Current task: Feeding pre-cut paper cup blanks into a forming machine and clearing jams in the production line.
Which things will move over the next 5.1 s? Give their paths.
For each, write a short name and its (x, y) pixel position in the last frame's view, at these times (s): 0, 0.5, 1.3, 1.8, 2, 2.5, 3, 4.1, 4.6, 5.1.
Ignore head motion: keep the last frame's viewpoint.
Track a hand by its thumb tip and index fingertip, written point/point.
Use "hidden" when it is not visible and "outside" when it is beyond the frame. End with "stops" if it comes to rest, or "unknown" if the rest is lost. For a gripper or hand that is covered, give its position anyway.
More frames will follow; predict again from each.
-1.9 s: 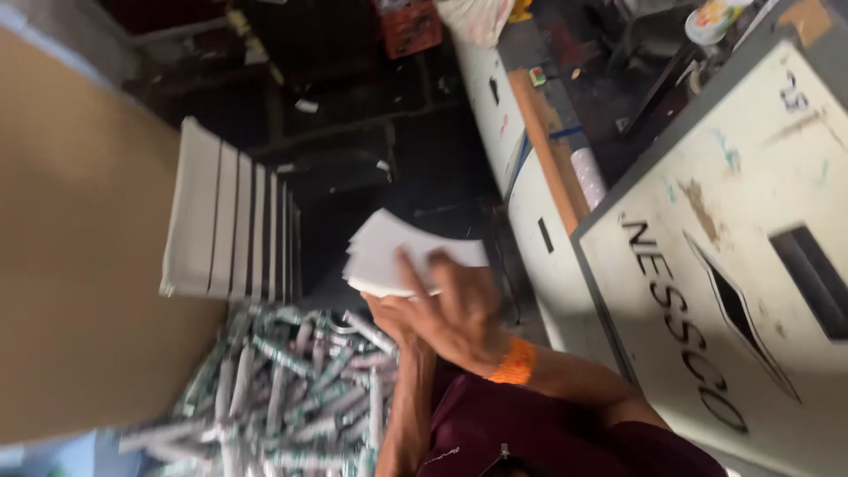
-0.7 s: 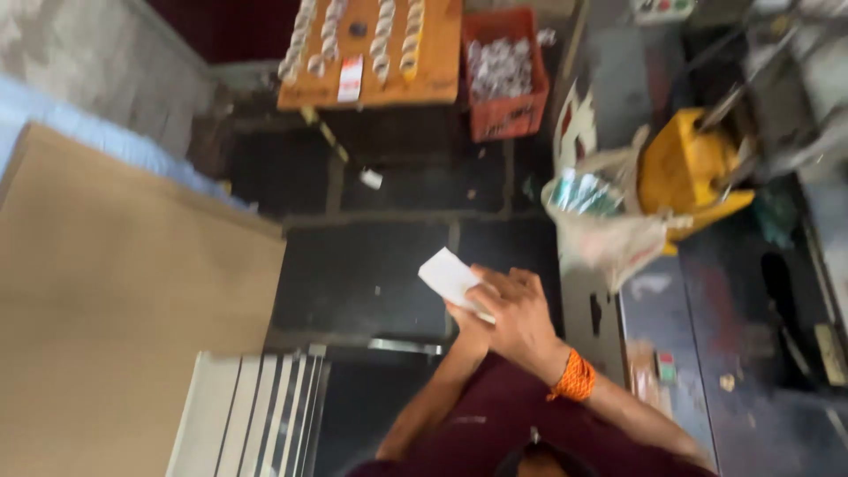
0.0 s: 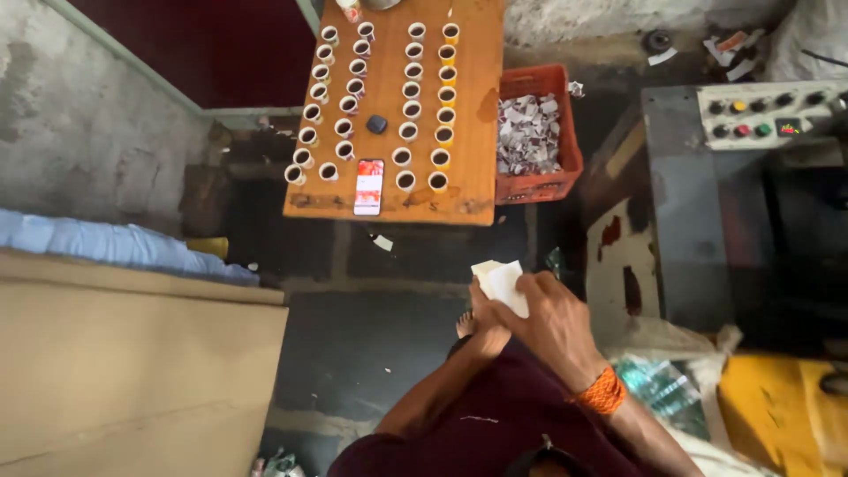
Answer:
thick stack of white paper cup blanks: (501, 285) (566, 228) (687, 212) (698, 190) (700, 194) (713, 184) (710, 186) (702, 191) stops
thin bunch of curved white cup blanks: hidden hidden hidden hidden hidden hidden hidden outside outside (727, 217)
left hand: (477, 277)/(512, 268) (552, 204)/(578, 213) (678, 266)/(659, 272) (685, 247)/(667, 238) (714, 220)/(686, 220) (714, 143)/(747, 147) (725, 144)/(757, 144) outside (846, 144)/outside (722, 207)/(731, 208)
right hand: (498, 308)/(519, 290) (583, 188)/(612, 161) (730, 220)/(734, 235) (734, 189)/(739, 210) (734, 191)/(738, 210) (714, 182)/(747, 180) (701, 189)/(745, 187) outside outside (743, 218)/(749, 225)

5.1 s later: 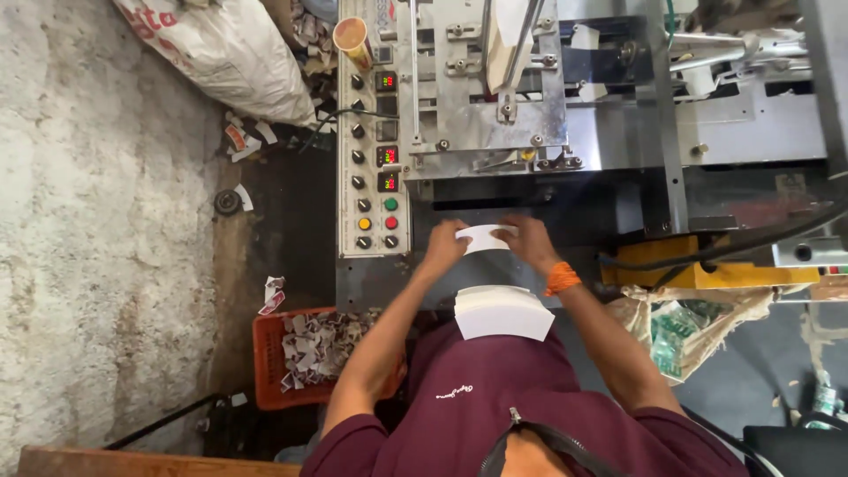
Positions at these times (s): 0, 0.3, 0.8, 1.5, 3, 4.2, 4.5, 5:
thin bunch of curved white cup blanks: hidden hidden hidden (468, 164) hidden (465, 138) (471, 180) (488, 241)
left hand: (473, 240)/(472, 229) (470, 238)/(468, 225) (470, 329)/(478, 299) (438, 184)/(442, 151) (476, 318)/(480, 297) (440, 151)/(442, 132) (461, 201)/(458, 176) (474, 242)/(469, 230)
right hand: (494, 233)/(497, 224) (499, 235)/(514, 223) (517, 337)/(518, 298) (491, 186)/(484, 146) (513, 321)/(511, 293) (494, 154)/(486, 132) (505, 189)/(497, 175) (493, 233)/(501, 222)

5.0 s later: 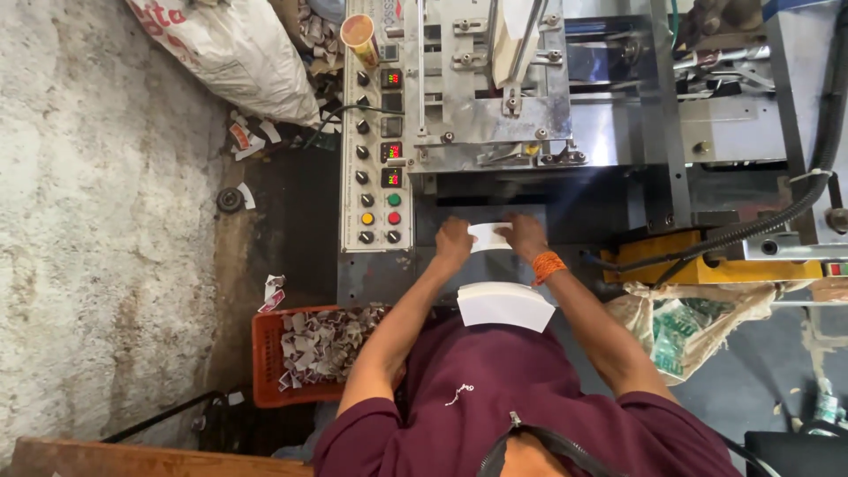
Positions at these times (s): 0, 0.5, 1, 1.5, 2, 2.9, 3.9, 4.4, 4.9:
thick stack of white paper cup blanks: (505, 306) (497, 295) (502, 303) (502, 303) (502, 303) (497, 296) (502, 303) (502, 303) (487, 306)
thin bunch of curved white cup blanks: hidden hidden (486, 220) (467, 128) (480, 216) (483, 234) (483, 234) hidden hidden
thin bunch of curved white cup blanks: hidden hidden hidden hidden hidden hidden (469, 139) (484, 227) (490, 238)
left hand: (475, 237)/(470, 225) (471, 323)/(481, 291) (460, 233)/(464, 198) (445, 144)/(447, 131) (468, 223)/(468, 209) (468, 318)/(480, 287) (445, 143)/(446, 134) (468, 233)/(465, 220) (465, 298)/(471, 288)
right hand: (495, 228)/(503, 217) (514, 331)/(513, 292) (507, 240)/(502, 199) (494, 147)/(489, 126) (498, 225)/(493, 198) (515, 327)/(516, 292) (497, 146)/(490, 131) (493, 223)/(494, 210) (501, 308)/(498, 279)

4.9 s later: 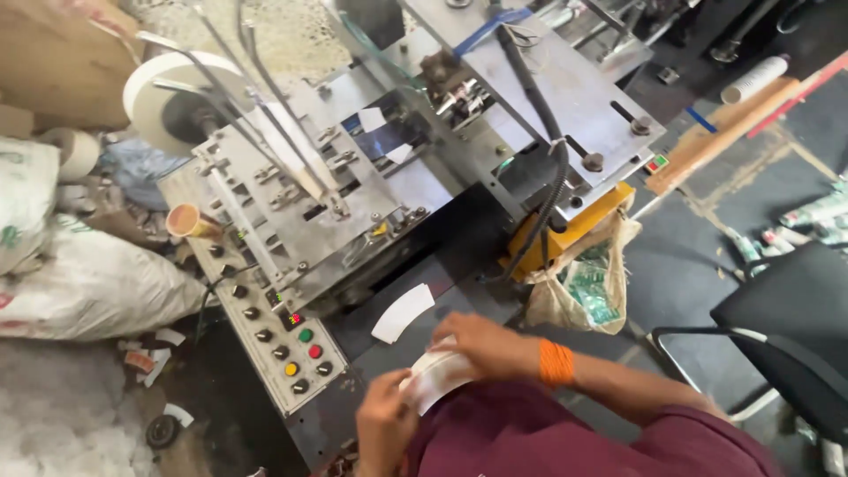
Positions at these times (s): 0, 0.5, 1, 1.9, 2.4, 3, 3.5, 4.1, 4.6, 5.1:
thin bunch of curved white cup blanks: hidden hidden (404, 363) (319, 259) (386, 313) (398, 310) stops
left hand: (412, 383)/(412, 371) (430, 401)/(413, 370) (409, 381)/(384, 341) (311, 285)/(305, 265) (381, 322)/(373, 311) (401, 409)/(385, 370) (411, 383)/(398, 366) (406, 373)/(404, 363) (410, 373)/(397, 368) (404, 378)/(397, 371)
right hand: (446, 371)/(428, 348) (458, 377)/(440, 350) (438, 355)/(413, 325) (344, 251)/(341, 243) (391, 300)/(386, 288) (442, 340)/(433, 314) (445, 360)/(438, 339) (445, 353)/(444, 327) (446, 355)/(455, 331) (439, 360)/(450, 335)

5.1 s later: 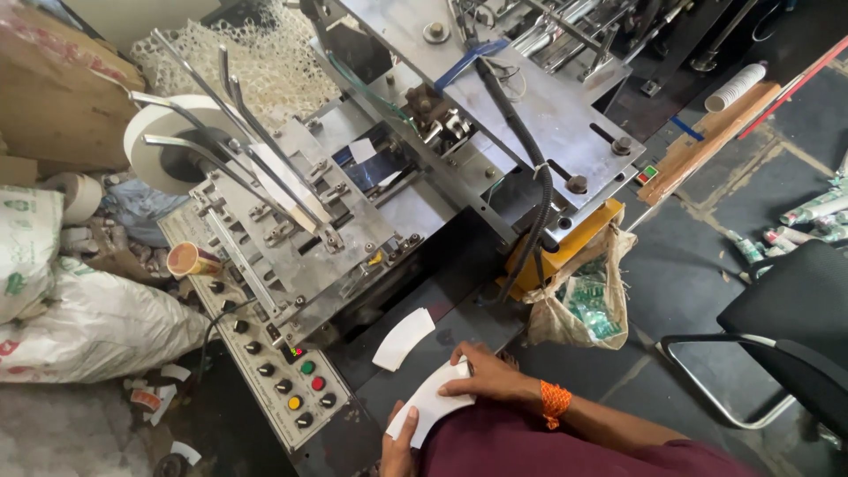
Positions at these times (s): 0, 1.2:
left hand: (412, 411)/(405, 402) (314, 455)/(287, 469)
right hand: (444, 393)/(454, 365) (380, 395)/(371, 370)

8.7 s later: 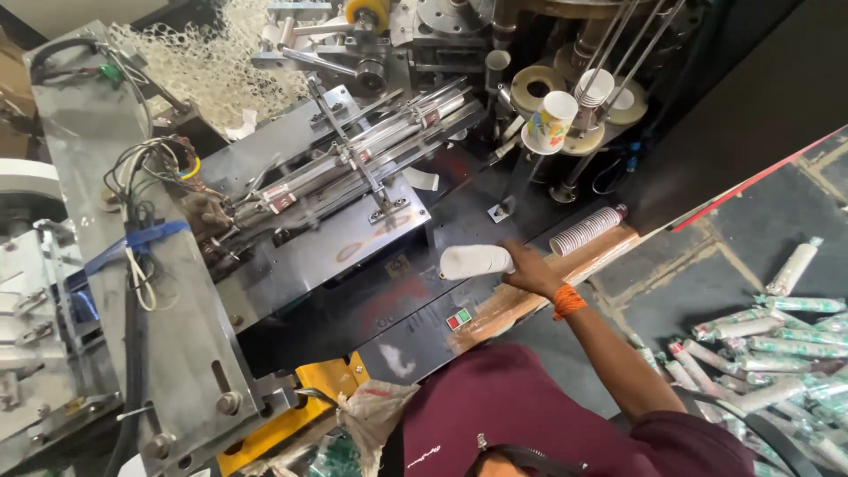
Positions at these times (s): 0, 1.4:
long stack of nested paper cups: (474, 261) (478, 294)
right hand: (502, 276)/(494, 244) (478, 379)/(463, 361)

